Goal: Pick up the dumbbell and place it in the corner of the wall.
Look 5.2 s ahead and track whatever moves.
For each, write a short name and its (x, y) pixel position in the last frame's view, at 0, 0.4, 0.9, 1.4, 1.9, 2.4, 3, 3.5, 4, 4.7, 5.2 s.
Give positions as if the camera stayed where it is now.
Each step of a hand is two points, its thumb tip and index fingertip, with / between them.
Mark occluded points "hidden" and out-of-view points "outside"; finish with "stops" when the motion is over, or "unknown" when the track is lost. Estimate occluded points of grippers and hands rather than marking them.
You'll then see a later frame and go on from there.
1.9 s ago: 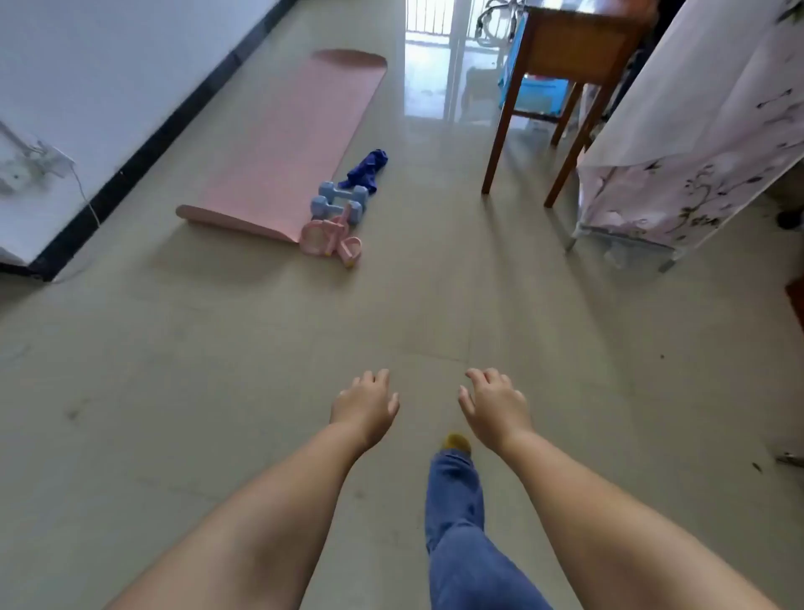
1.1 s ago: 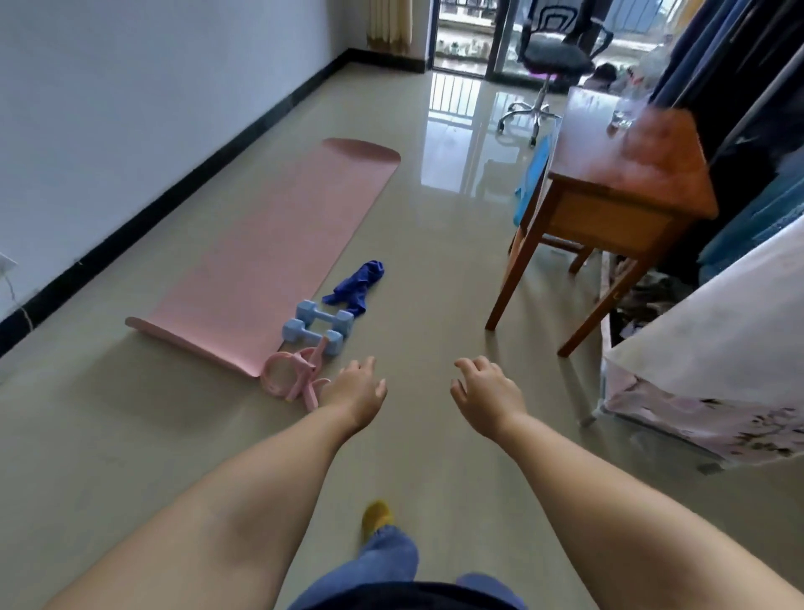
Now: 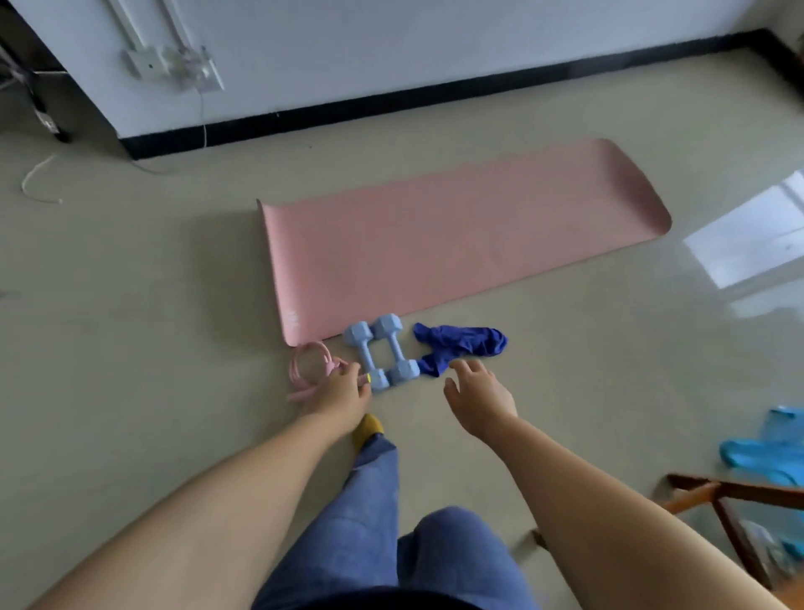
light blue dumbbell: (367, 357) (367, 357) (367, 357) (368, 359) (387, 316) (426, 301) (687, 268) outside outside outside outside
light blue dumbbell: (396, 348) (396, 348) (396, 348) (403, 346) (450, 309) (551, 315) outside outside outside outside outside
left hand: (363, 385)/(358, 376) (381, 343)/(378, 340) (375, 357)/(362, 359) (373, 351)/(373, 352) (395, 308)/(395, 309) (443, 294)/(441, 295) (701, 274)/(699, 275) outside outside outside outside
right hand: (451, 374)/(452, 361) (421, 326)/(420, 321) (393, 348)/(400, 345) (393, 344)/(396, 344) (434, 305)/(440, 305) (528, 301)/(538, 306) outside outside outside outside outside

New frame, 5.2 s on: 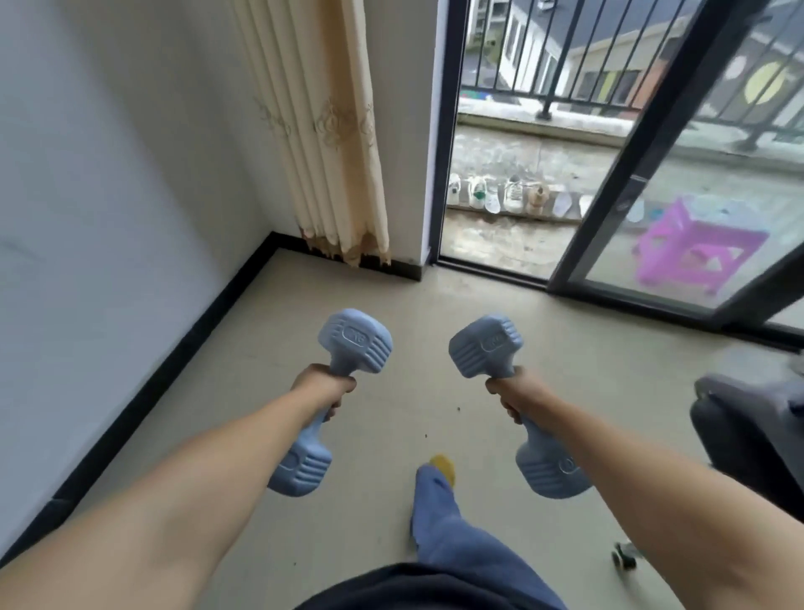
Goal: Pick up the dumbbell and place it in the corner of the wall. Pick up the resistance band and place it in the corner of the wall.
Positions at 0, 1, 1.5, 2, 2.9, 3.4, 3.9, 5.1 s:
light blue dumbbell: (327, 402) (354, 249) (379, 296) (384, 298) (385, 286) (385, 286) (385, 286) hidden
light blue dumbbell: (521, 407) (415, 256) (410, 300) (409, 298) (408, 290) (408, 290) (408, 290) hidden
left hand: (347, 386)/(344, 389) (365, 246)/(362, 245) (387, 293)/(386, 293) (393, 291)/(385, 296) (396, 137)/(395, 130) (341, 108)/(331, 99) (254, 184)/(222, 185) unknown
right hand: (493, 389)/(498, 393) (411, 256)/(412, 252) (407, 297)/(407, 297) (405, 291)/(407, 296) (405, 136)/(417, 131) (369, 112)/(368, 103) (282, 162)/(257, 152) unknown

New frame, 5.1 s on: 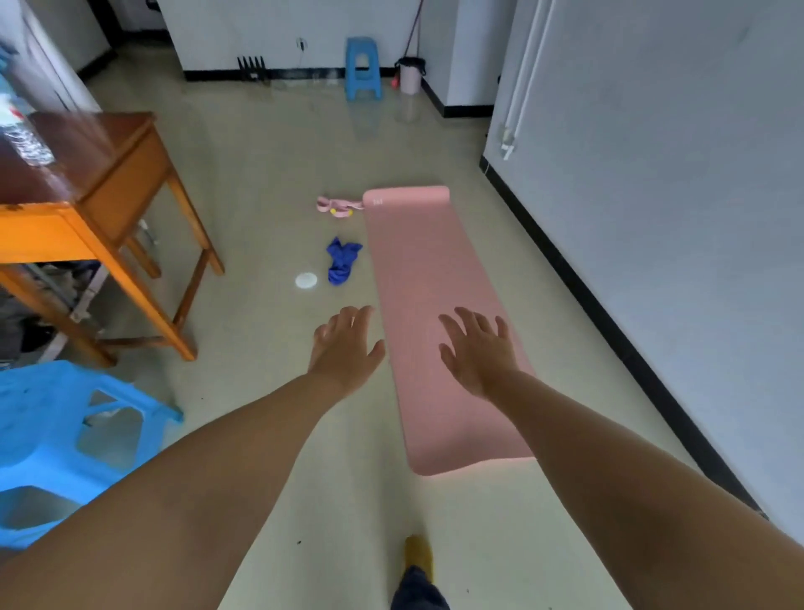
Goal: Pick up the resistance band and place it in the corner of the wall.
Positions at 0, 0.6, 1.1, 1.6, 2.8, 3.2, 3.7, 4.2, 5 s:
pink pedal resistance band: (339, 206) (339, 206) (339, 206) (339, 206) (339, 206) (341, 213) (339, 151) (351, 87) (322, 106)
left hand: (380, 338)/(368, 306) (279, 206)/(268, 194) (253, 142)/(248, 133) (255, 106)/(251, 100) (320, 176)/(323, 176) (326, 210)/(329, 211) (326, 151)/(325, 151) (334, 89)/(336, 88) (324, 103)/(331, 106)
right hand: (443, 343)/(443, 313) (325, 209)/(323, 195) (295, 149)/(295, 141) (288, 119)/(289, 115) (335, 180)/(341, 185) (334, 218)/(337, 219) (337, 156)/(340, 156) (344, 91)/(348, 95) (293, 106)/(294, 113)

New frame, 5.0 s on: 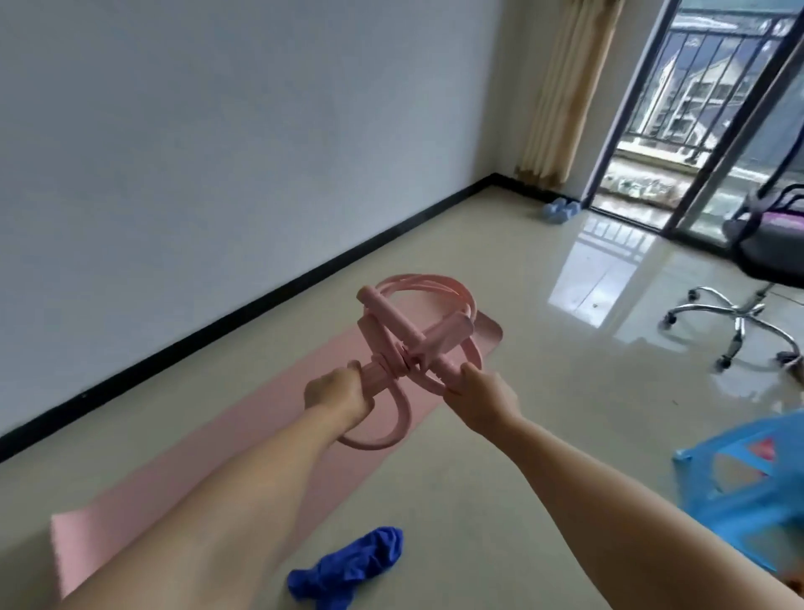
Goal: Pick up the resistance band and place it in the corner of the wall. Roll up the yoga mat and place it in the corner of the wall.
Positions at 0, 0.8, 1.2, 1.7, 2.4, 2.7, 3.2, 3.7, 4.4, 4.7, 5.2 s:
pink pedal resistance band: (411, 348) (580, 240) (602, 199) (597, 166) (557, 144) (547, 141) (534, 150) (523, 202) (524, 208) stops
left hand: (366, 389)/(361, 378) (559, 250)/(549, 247) (584, 201)/(577, 199) (589, 163)/(583, 163) (552, 131)/(550, 135) (545, 125)/(541, 128) (533, 131)/(525, 134) (516, 185)/(513, 185) (517, 190)/(513, 189) (517, 150)/(513, 151) (518, 88)/(514, 86)
right hand: (452, 385)/(460, 382) (622, 252)/(624, 254) (634, 193)/(641, 199) (628, 156)/(633, 162) (578, 130)/(583, 136) (568, 125)/(572, 132) (550, 132)/(553, 135) (531, 187)/(532, 191) (527, 193)/(532, 195) (523, 151)/(524, 154) (523, 90)/(522, 88)

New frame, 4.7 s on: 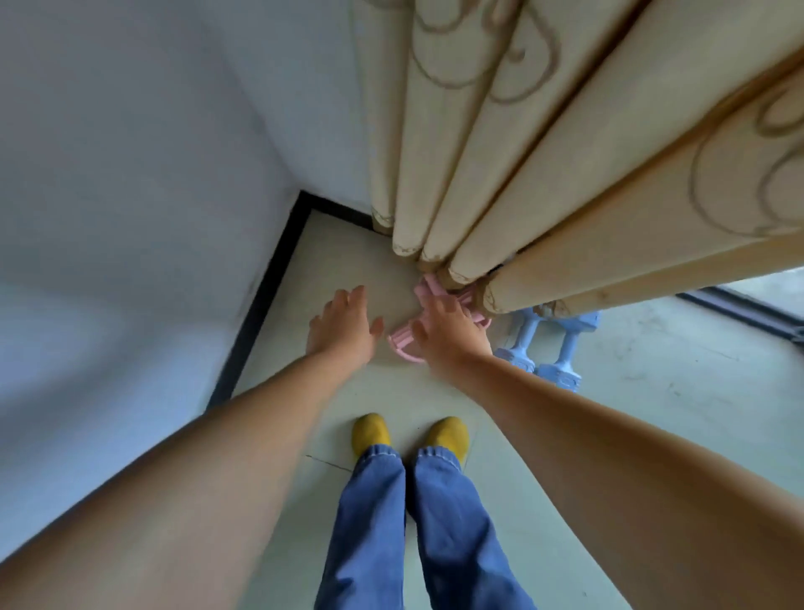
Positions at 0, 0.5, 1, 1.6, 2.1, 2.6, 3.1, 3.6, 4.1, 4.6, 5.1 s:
right hand: (414, 314)/(420, 287) (65, 94)/outside unknown

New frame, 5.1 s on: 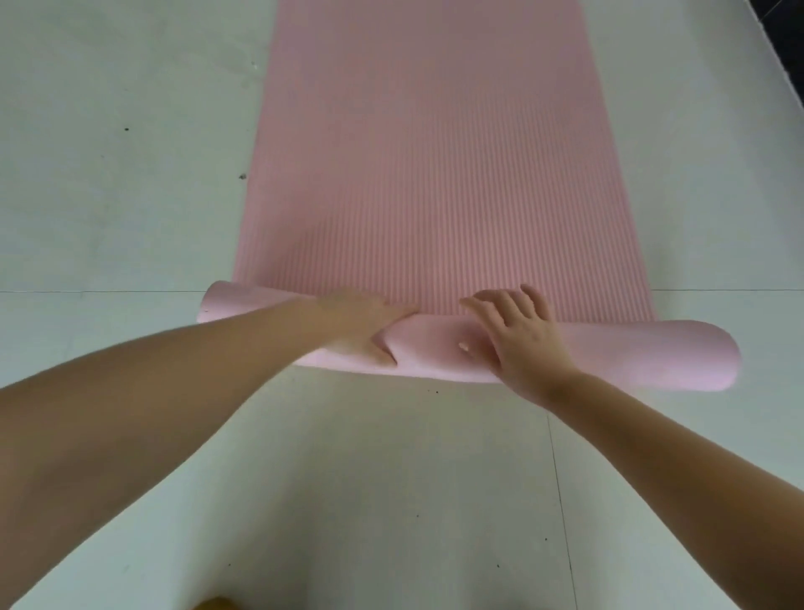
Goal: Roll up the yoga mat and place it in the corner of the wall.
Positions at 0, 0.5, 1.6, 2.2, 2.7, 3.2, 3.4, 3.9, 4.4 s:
pink yoga mat: (440, 220) (437, 204) (434, 158) (432, 135) (436, 115) (430, 87) (429, 77) (432, 55) (431, 36)
left hand: (395, 358)/(423, 313) (399, 344)/(408, 281) (403, 269)/(415, 199) (409, 212)/(423, 179) (420, 222)/(423, 141) (423, 138)/(444, 75) (412, 156)/(427, 74) (414, 113)/(427, 67) (423, 104)/(422, 31)
right hand: (465, 345)/(467, 305) (476, 305)/(456, 296) (461, 238)/(446, 209) (500, 241)/(461, 187) (492, 179)/(463, 129) (452, 145)/(442, 103) (448, 112)/(438, 88) (450, 137)/(452, 61) (453, 68)/(436, 51)

